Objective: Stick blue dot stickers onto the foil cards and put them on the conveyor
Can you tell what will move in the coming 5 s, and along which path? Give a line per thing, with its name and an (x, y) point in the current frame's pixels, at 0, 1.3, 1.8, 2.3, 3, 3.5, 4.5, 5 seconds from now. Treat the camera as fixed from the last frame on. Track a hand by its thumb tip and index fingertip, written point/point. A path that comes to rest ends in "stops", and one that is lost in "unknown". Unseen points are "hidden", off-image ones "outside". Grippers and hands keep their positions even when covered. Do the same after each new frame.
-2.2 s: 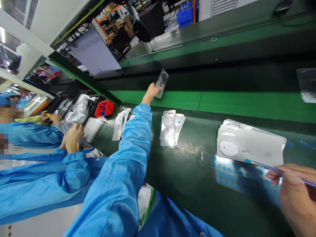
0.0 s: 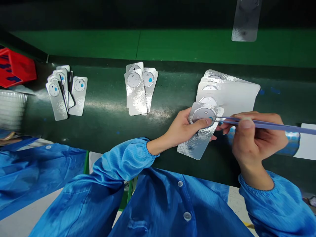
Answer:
purple tweezers: (267, 125) (262, 140) (268, 137) (265, 138) (127, 194) (212, 167) (223, 123) (264, 117)
silver foil card: (197, 132) (196, 132) (196, 131) (196, 131) (38, 147) (137, 126) (179, 115) (190, 128)
blue dot sticker: (211, 119) (208, 119) (208, 119) (207, 123) (106, 196) hidden hidden hidden
left hand: (221, 121)/(216, 115) (219, 124)/(206, 119) (217, 122)/(208, 119) (210, 121)/(205, 118) (5, 124)/(22, 125) (139, 116)/(138, 86) (195, 107)/(203, 88) (208, 126)/(212, 103)
right hand: (243, 119)/(239, 118) (226, 129)/(229, 129) (236, 129)/(240, 123) (232, 130)/(233, 131) (119, 198)/(108, 205) (202, 168)/(187, 160) (206, 125)/(205, 128) (240, 116)/(233, 123)

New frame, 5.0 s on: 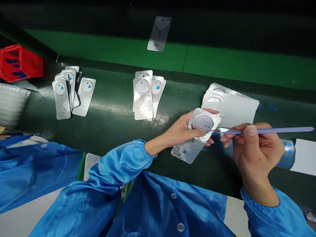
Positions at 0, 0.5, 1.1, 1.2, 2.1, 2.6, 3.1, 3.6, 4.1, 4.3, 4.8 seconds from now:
purple tweezers: (267, 131) (260, 128) (259, 128) (259, 128) (266, 142) (262, 149) (260, 154) (263, 146) (235, 141) (249, 140) (299, 138)
silver foil card: (196, 136) (197, 140) (197, 141) (197, 140) (196, 139) (196, 141) (196, 141) (196, 140) (214, 129) (230, 127) (290, 116)
silver foil card: (159, 34) (159, 34) (159, 34) (159, 34) (159, 34) (159, 34) (159, 34) (159, 34) (159, 34) (83, 4) outside
blue dot sticker: (215, 134) (211, 134) (211, 135) (211, 135) (207, 130) (209, 132) (210, 132) (219, 125) (226, 119) (246, 118) outside
left hand: (214, 136)/(217, 114) (219, 142)/(223, 125) (217, 143)/(222, 126) (217, 143)/(222, 126) (222, 131)/(207, 133) (223, 140)/(209, 135) (223, 140)/(211, 134) (219, 130)/(210, 129) (149, 57)/(148, 47) (104, 34)/(93, 26) outside/(92, 4)
right hand: (245, 128)/(238, 134) (237, 125)/(232, 133) (236, 126)/(230, 132) (236, 126)/(231, 132) (246, 137)/(243, 134) (227, 138)/(229, 136) (227, 142)/(227, 140) (264, 145)/(254, 139) (211, 139)/(210, 138) unknown

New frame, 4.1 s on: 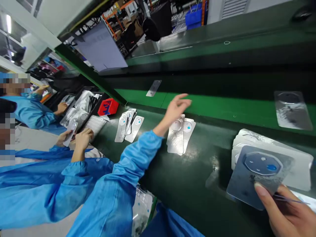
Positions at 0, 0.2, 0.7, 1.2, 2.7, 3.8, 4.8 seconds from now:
purple tweezers: (291, 201) (315, 206) outside outside (274, 172) (311, 189) outside
silver foil card: (256, 176) (279, 178) outside outside (244, 179) (231, 180) (231, 176)
silver foil card: (154, 88) (154, 85) (155, 77) (279, 127) (270, 151) stops
blue dot sticker: (272, 167) (302, 172) outside outside hidden (243, 165) hidden
left hand: (186, 104)/(186, 97) (158, 90)/(152, 86) (162, 73)/(154, 76) (281, 137)/(259, 131) (244, 160)/(248, 159) (253, 171)/(256, 157) (249, 164)/(249, 152)

